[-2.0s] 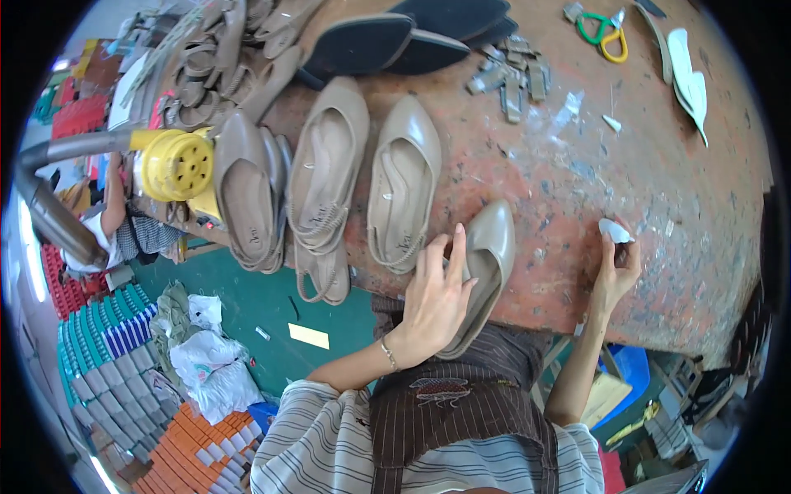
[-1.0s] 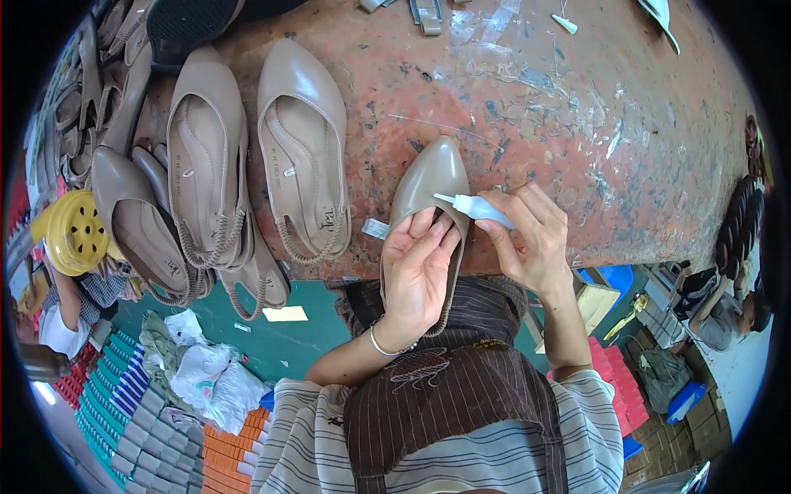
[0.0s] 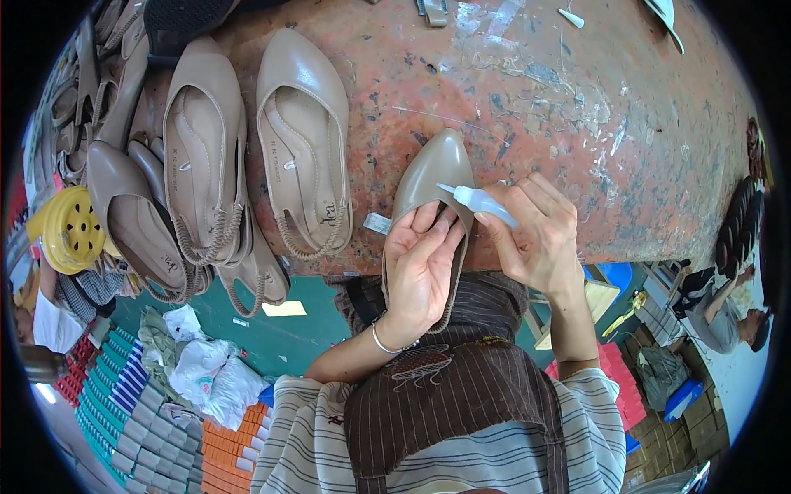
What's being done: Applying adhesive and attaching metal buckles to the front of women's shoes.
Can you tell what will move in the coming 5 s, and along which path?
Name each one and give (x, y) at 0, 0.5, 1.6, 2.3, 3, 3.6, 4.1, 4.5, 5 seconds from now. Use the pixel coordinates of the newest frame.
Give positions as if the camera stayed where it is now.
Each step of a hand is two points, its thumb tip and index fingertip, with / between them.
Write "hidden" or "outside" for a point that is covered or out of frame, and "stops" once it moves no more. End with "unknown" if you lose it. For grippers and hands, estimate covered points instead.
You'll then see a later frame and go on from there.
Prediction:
small white glue bottle: (482, 201) (479, 202) (598, 144) (598, 144) (598, 144) (598, 144) (598, 144) (596, 143) (490, 207)
taupe slingback shoe: (304, 143) (304, 143) (304, 143) (304, 143) (304, 143) (304, 143) (445, 195) (437, 187) (432, 224)
metal buckle on taupe strap: hidden hidden hidden (475, 151) (431, 180) hidden hidden hidden hidden
right hand: (487, 213)/(494, 199) (484, 216)/(492, 201) (595, 185)/(618, 178) (505, 149)/(495, 144) (463, 185)/(472, 183) (356, 173)/(392, 110) (523, 220)/(541, 190) (576, 139)/(592, 126) (484, 220)/(492, 193)

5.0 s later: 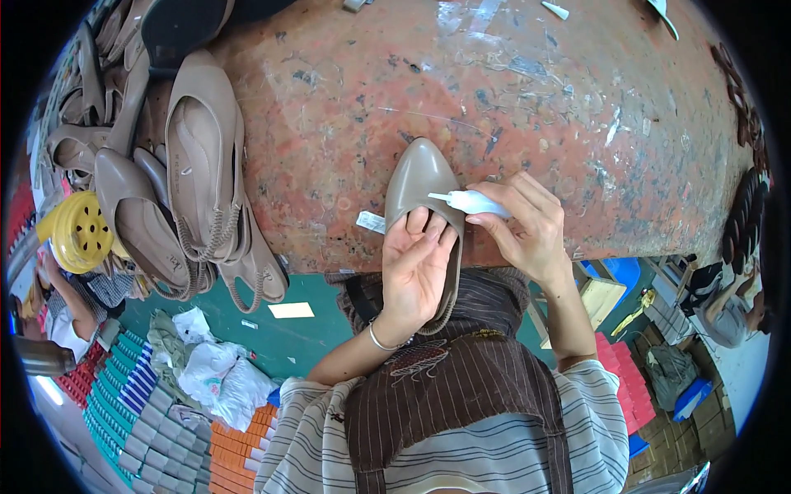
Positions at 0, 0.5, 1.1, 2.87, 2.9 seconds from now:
small white glue bottle: (475, 203) (463, 203) (462, 203) (593, 129) (593, 129)
left hand: (434, 234)/(423, 202) (438, 233)/(427, 193) (436, 229)/(428, 196) (416, 209)/(424, 199) (416, 207)/(426, 195)
right hand: (473, 217)/(480, 190) (466, 217)/(475, 196) (466, 215)/(476, 200) (470, 171)/(461, 164) (460, 182)/(454, 175)

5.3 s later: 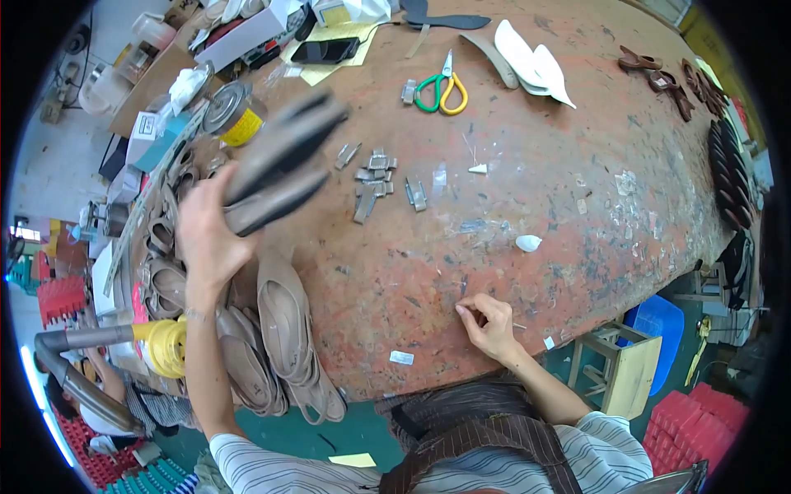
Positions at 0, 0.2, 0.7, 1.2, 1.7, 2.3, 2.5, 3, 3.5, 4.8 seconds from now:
small white glue bottle: (528, 243) (528, 243) (528, 243) (528, 243) (528, 243) (528, 243) (528, 243) (528, 243) (528, 243) (452, 326)
stack of taupe shoes with black soles: (279, 163) (181, 236) (245, 318) (250, 321) (248, 316) (247, 315) (255, 324) (258, 337) stops
taupe slingback shoe: hidden hidden hidden hidden hidden hidden hidden (175, 299) (422, 352) (429, 347)
metal buckle on taupe strap: hidden (334, 110) (334, 110) (337, 106) (315, 166) (315, 166) (315, 166) (315, 166) (315, 166) hidden
metal buckle on taupe strap: (409, 91) (409, 91) (409, 91) (409, 91) (393, 144) (399, 162) stops
beige and white insole: (492, 59) (492, 59) (492, 59) (492, 59) (492, 59) (529, 21) (510, 73) (516, 106) stops
left hand: (251, 232)/(229, 172) (215, 322)/(141, 282) (287, 377)/(227, 339) (254, 364)/(227, 353) (248, 360)/(223, 351) (246, 366)/(225, 362) (233, 364)/(221, 365) (195, 325)/(189, 325) (445, 384)/(440, 370) (431, 343)/(432, 349)
right hand: (461, 308)/(462, 307) (463, 308)/(463, 307) (435, 121)/(433, 117) (322, 132)/(331, 112) (387, 129)/(393, 126) (566, 54)/(562, 33) (530, 106)/(530, 83) (599, 237)/(593, 222) (534, 258)/(555, 227) (465, 335)/(463, 318)

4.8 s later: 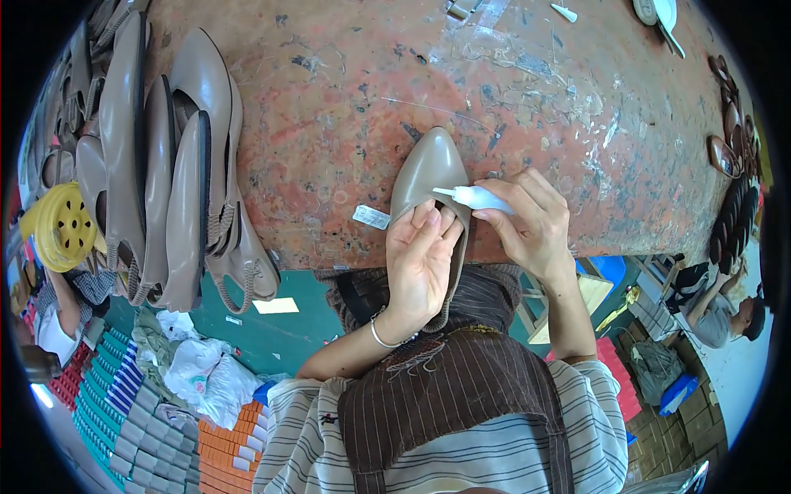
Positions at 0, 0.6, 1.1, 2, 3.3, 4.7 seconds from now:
small white glue bottle: (480, 198) (477, 195) (474, 196) (481, 198) (604, 145) (604, 145)
metal buckle on taupe strap: (462, 7) (462, 7) (462, 7) (462, 7) outside (423, 179)
left hand: (433, 211)/(433, 221) (431, 215)/(436, 210) (429, 215)/(434, 210) (431, 211)/(436, 209) (429, 203)/(434, 206) (416, 192)/(432, 174)
right hand: (479, 210)/(487, 187) (478, 207)/(487, 188) (478, 209)/(485, 190) (482, 212)/(491, 195) (485, 7)/(495, 1) (447, 184)/(454, 176)

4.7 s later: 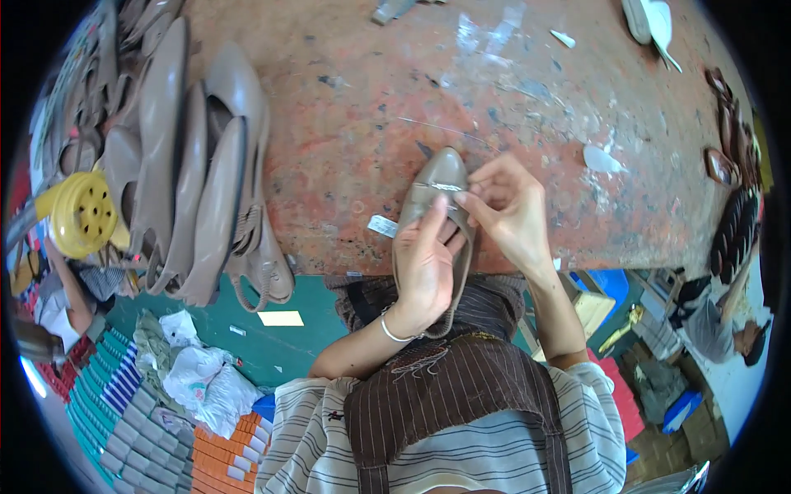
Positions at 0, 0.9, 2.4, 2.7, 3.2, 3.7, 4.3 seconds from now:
small white glue bottle: (601, 159) (601, 159) (528, 197) (473, 211) (465, 209) (464, 210) (476, 210)
taupe slingback shoe: (159, 142) (159, 142) (423, 230) stops
right hand: (459, 199)/(466, 192) (520, 186)/(518, 191) (519, 204)/(522, 188) (478, 219)/(480, 199) (470, 220)/(474, 203) (470, 223)/(475, 205) (481, 221)/(485, 207)

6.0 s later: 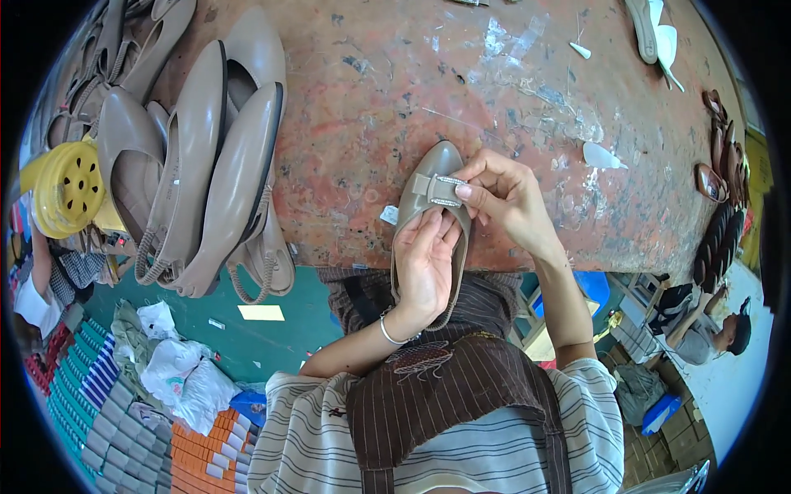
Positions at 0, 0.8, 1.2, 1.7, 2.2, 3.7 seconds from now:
small white glue bottle: (601, 156) (601, 156) (601, 156) (601, 156) (598, 161) (497, 211)
taupe slingback shoe: (434, 222) (426, 229) (471, 267) hidden hidden hidden
taupe slingback shoe: (192, 154) (192, 154) (192, 154) (192, 154) (233, 96) (449, 228)
metal buckle on taupe strap: (441, 190) (430, 190) (496, 254) hidden hidden hidden
left hand: (432, 213)/(443, 201) (429, 194)/(442, 191) (475, 251)/(489, 238) (102, 143)/(100, 116) (307, 277)/(278, 266) (465, 228)/(451, 225)
right hand: (459, 190)/(459, 186) (458, 195)/(471, 170) (521, 192)/(520, 178) (524, 206)/(527, 195) (580, 162)/(596, 153) (494, 221)/(501, 206)

